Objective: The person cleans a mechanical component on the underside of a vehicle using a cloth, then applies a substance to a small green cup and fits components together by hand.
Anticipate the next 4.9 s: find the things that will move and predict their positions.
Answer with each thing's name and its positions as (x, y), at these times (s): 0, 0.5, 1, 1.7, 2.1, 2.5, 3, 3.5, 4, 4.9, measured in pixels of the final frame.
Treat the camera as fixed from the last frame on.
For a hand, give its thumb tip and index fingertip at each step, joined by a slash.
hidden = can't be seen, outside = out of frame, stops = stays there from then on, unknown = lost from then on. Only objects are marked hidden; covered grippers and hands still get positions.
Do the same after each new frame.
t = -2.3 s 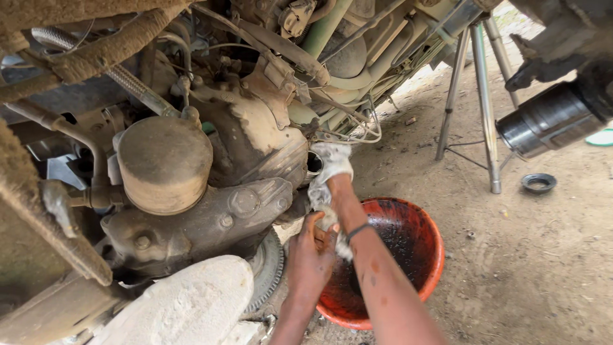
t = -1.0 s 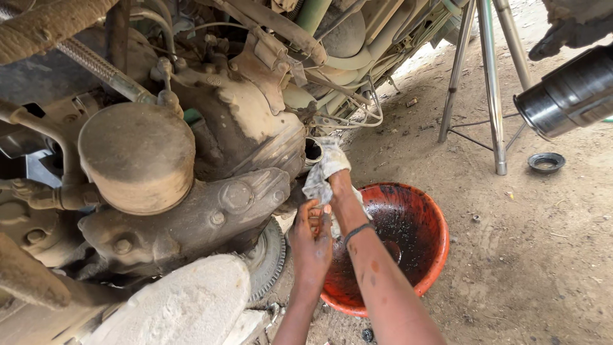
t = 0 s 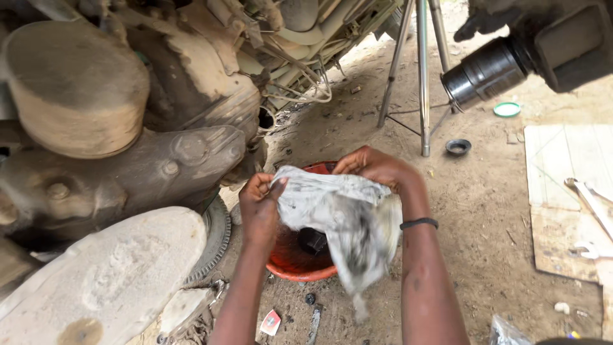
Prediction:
stained white cloth: (340, 216) (305, 164) (274, 166) (267, 176) (298, 167) (274, 154) (273, 156) (283, 166) (280, 156) (291, 159)
left hand: (289, 181)/(285, 184) (291, 194)/(281, 176) (276, 219)/(276, 212) (265, 219)/(258, 195) (263, 212)/(270, 199) (274, 193)/(275, 180) (277, 201)/(272, 190) (280, 194)/(272, 187) (270, 193)/(262, 184) (257, 194)/(253, 192)
right hand: (345, 190)/(329, 175) (316, 148)/(304, 147) (274, 139)/(269, 131) (284, 145)/(271, 138) (329, 153)/(327, 148) (270, 156)/(283, 131) (280, 149)/(268, 114) (275, 150)/(268, 119) (264, 155)/(276, 124) (268, 151)/(271, 131)

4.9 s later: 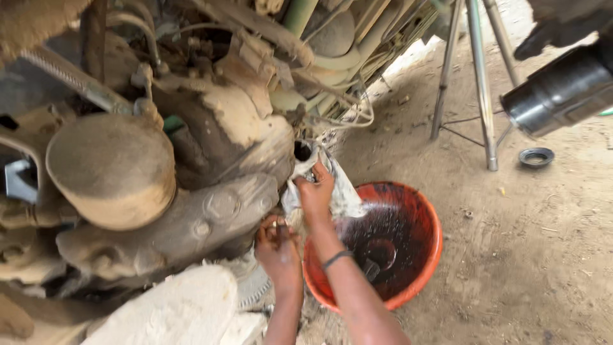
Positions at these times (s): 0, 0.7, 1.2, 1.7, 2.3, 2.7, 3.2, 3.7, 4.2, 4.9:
stained white cloth: (321, 187) (330, 187) (312, 193) (311, 181) (313, 171) (321, 186) (310, 180) (311, 185) (322, 167) (327, 183)
left hand: (287, 226)/(283, 224) (286, 232)/(286, 220) (314, 266)/(316, 260) (280, 254)/(285, 252) (290, 258)/(294, 254) (288, 260)/(291, 255) (304, 252)/(306, 247) (311, 247)/(316, 247) (299, 247)/(304, 246) (297, 250)/(304, 249)
right hand: (297, 179)/(299, 158) (288, 173)/(295, 159) (304, 186)/(295, 157) (306, 176)/(305, 147) (314, 147)/(297, 145) (286, 185)/(319, 157) (297, 178)/(300, 150) (307, 180)/(306, 163) (314, 149)/(309, 148) (304, 175)/(310, 161)

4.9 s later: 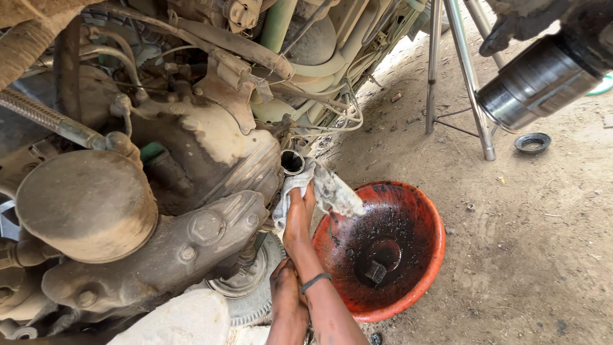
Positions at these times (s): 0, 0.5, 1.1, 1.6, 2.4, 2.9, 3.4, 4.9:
stained white cloth: (316, 190) (324, 169) (327, 199) (330, 179) (332, 209) (339, 176) (319, 223) (338, 210)
left hand: (293, 260)/(300, 258) (302, 257)/(306, 255) (309, 262)/(312, 258) (305, 260)/(307, 252) (299, 261)/(301, 258) (307, 263)/(307, 262) (301, 263)/(304, 260) (280, 235)/(286, 227)
right hand: (292, 185)/(297, 170) (307, 167)/(312, 153) (293, 183)/(300, 168) (307, 166)/(307, 165) (288, 178)/(295, 170) (300, 164)/(302, 159) (290, 187)/(294, 183) (290, 187)/(295, 193)

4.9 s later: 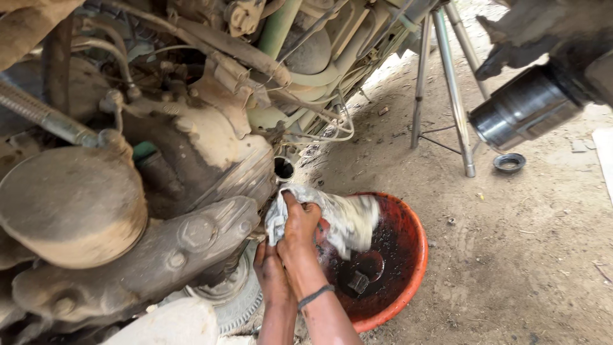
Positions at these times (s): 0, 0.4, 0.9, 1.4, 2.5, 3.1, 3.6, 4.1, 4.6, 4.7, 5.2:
stained white cloth: (330, 216) (333, 215) (314, 257) (347, 223) (281, 210) (291, 196) (283, 208) (285, 205) (278, 209) (280, 209) (287, 198)
left hand: (271, 240)/(278, 232) (256, 239)/(265, 240) (273, 234)/(280, 225) (295, 245)/(303, 241) (293, 262)/(289, 258) (292, 257)/(275, 247) (293, 263)/(274, 251) (297, 271)/(272, 248) (302, 285)/(280, 251) (303, 286)/(281, 252) (305, 289)/(284, 250)
right hand: (283, 192)/(288, 198) (294, 173)/(305, 190) (304, 251)/(311, 242) (361, 202)/(358, 198) (277, 206)/(285, 173) (294, 189)/(285, 168) (274, 203)/(287, 163) (293, 192)/(285, 175) (281, 205)/(281, 179) (287, 204)/(282, 181) (297, 192)/(294, 172)

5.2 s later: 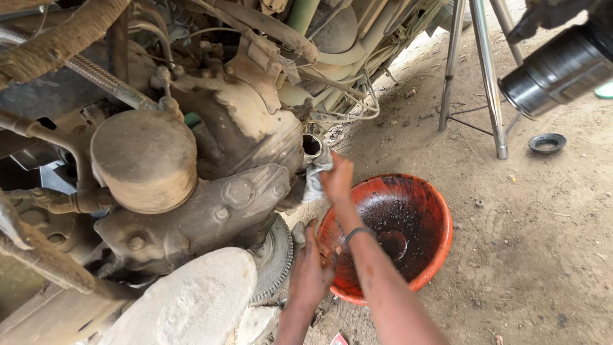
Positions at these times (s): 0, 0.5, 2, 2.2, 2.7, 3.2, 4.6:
stained white cloth: (316, 175) (315, 196) (329, 224) (323, 220) (335, 196) (315, 208) (333, 195)
left hand: (333, 258)/(314, 222) (326, 245)/(302, 223) (328, 267)/(330, 279) (321, 267)/(321, 268) (327, 265)/(329, 259) (334, 265)/(329, 252) (340, 260)/(317, 240)
right hand: (326, 170)/(323, 151) (318, 212)/(299, 194) (324, 220)/(324, 209) (322, 197)/(323, 188) (323, 168)/(323, 162) (315, 176)/(325, 156) (327, 176)/(330, 172)

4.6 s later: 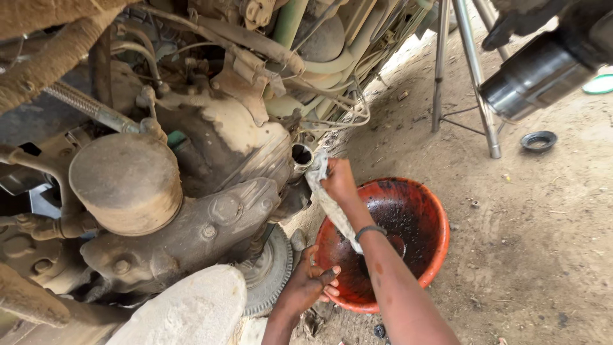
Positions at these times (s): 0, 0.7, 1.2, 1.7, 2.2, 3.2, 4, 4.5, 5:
stained white cloth: (329, 199) (311, 200) (309, 200) (314, 192) (316, 192) (313, 203) (314, 188) stops
left hand: (338, 269)/(315, 248) (342, 274)/(330, 252) (339, 281)/(339, 254) (346, 273)/(334, 252) (332, 257)/(315, 238) (318, 263)/(302, 234) (326, 254)/(310, 236) stops
right hand: (321, 180)/(324, 176) (311, 173)/(314, 175) (312, 180)/(317, 171) (309, 159)/(320, 151) (315, 198)/(313, 174) (300, 213)/(294, 193) (308, 179)/(309, 170) (319, 180)/(317, 177) (313, 180)/(318, 171)

